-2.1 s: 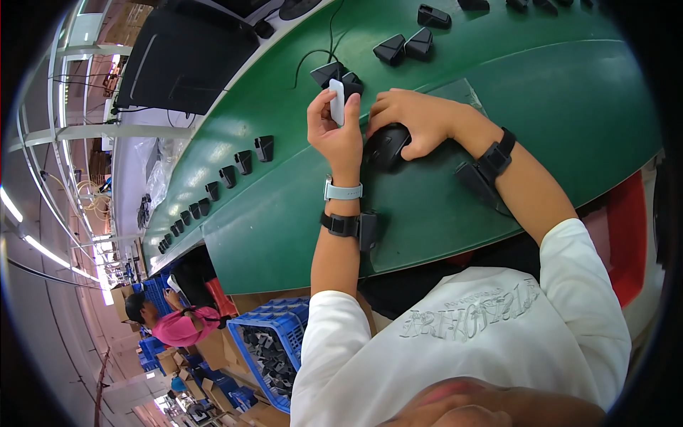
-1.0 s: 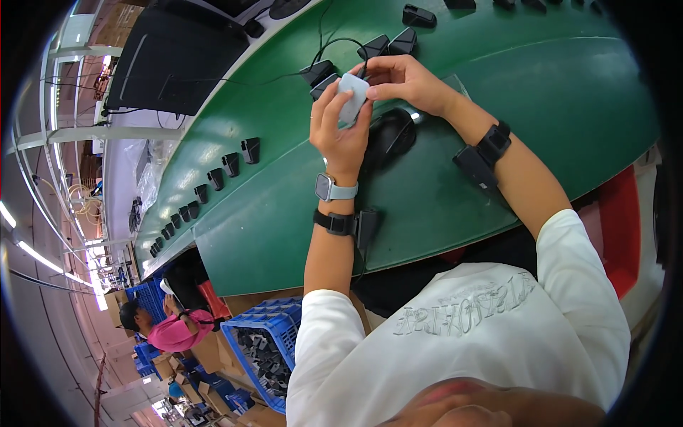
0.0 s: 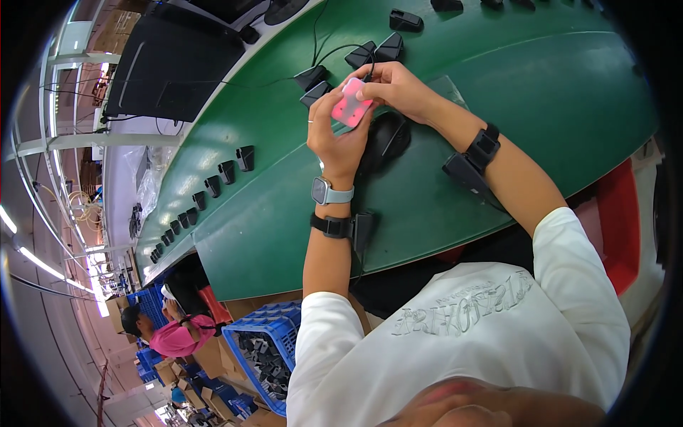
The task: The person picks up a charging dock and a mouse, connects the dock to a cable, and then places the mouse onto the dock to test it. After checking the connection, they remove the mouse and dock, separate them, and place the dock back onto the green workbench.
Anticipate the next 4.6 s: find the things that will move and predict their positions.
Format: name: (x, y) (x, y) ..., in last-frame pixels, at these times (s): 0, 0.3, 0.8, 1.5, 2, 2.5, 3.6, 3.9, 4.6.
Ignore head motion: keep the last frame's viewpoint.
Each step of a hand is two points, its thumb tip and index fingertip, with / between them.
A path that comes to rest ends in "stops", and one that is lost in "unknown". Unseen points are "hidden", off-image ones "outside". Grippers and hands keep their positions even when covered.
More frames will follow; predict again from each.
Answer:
black charging dock with white light-up base: (352, 102) (352, 103) (353, 104) (354, 103) (350, 100) (343, 100) (341, 101) (294, 101) (271, 128)
thin black cable: (346, 45) (345, 45) (344, 46) (345, 48) (344, 48) (327, 70) (328, 68) (352, 50) (351, 52)
left hand: (371, 105)/(342, 91) (372, 105)/(342, 92) (373, 104)/(344, 92) (372, 106)/(345, 93) (366, 101)/(341, 92) (373, 104)/(338, 83) (366, 95)/(342, 82) (307, 95)/(284, 94) (317, 77)/(299, 78)
right hand: (359, 93)/(346, 86) (356, 93)/(346, 87) (358, 95)/(347, 87) (359, 94)/(348, 87) (358, 92)/(349, 85) (356, 79)/(357, 84) (357, 73)/(367, 88) (369, 56)/(374, 71) (357, 73)/(361, 78)

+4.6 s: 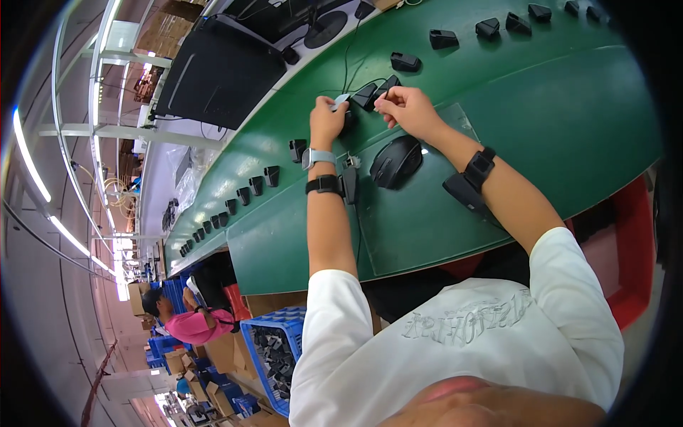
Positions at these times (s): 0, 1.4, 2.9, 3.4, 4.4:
black charging dock with white light-up base: (346, 117) (367, 123) (358, 120) (362, 126) (336, 122)
black computer mouse: (396, 162) (396, 162) (371, 93) (364, 104) (381, 138)
thin black cable: (371, 82) (367, 83) (321, 104) (330, 116) (305, 88)
left hand: (344, 102)/(328, 103) (379, 131)/(365, 114) (374, 123)/(361, 110) (376, 124)/(367, 107) (339, 118)/(324, 110)
right hand: (375, 103)/(379, 108) (377, 110)/(378, 107) (382, 107)/(372, 78) (376, 124)/(371, 85) (401, 143)/(376, 124)

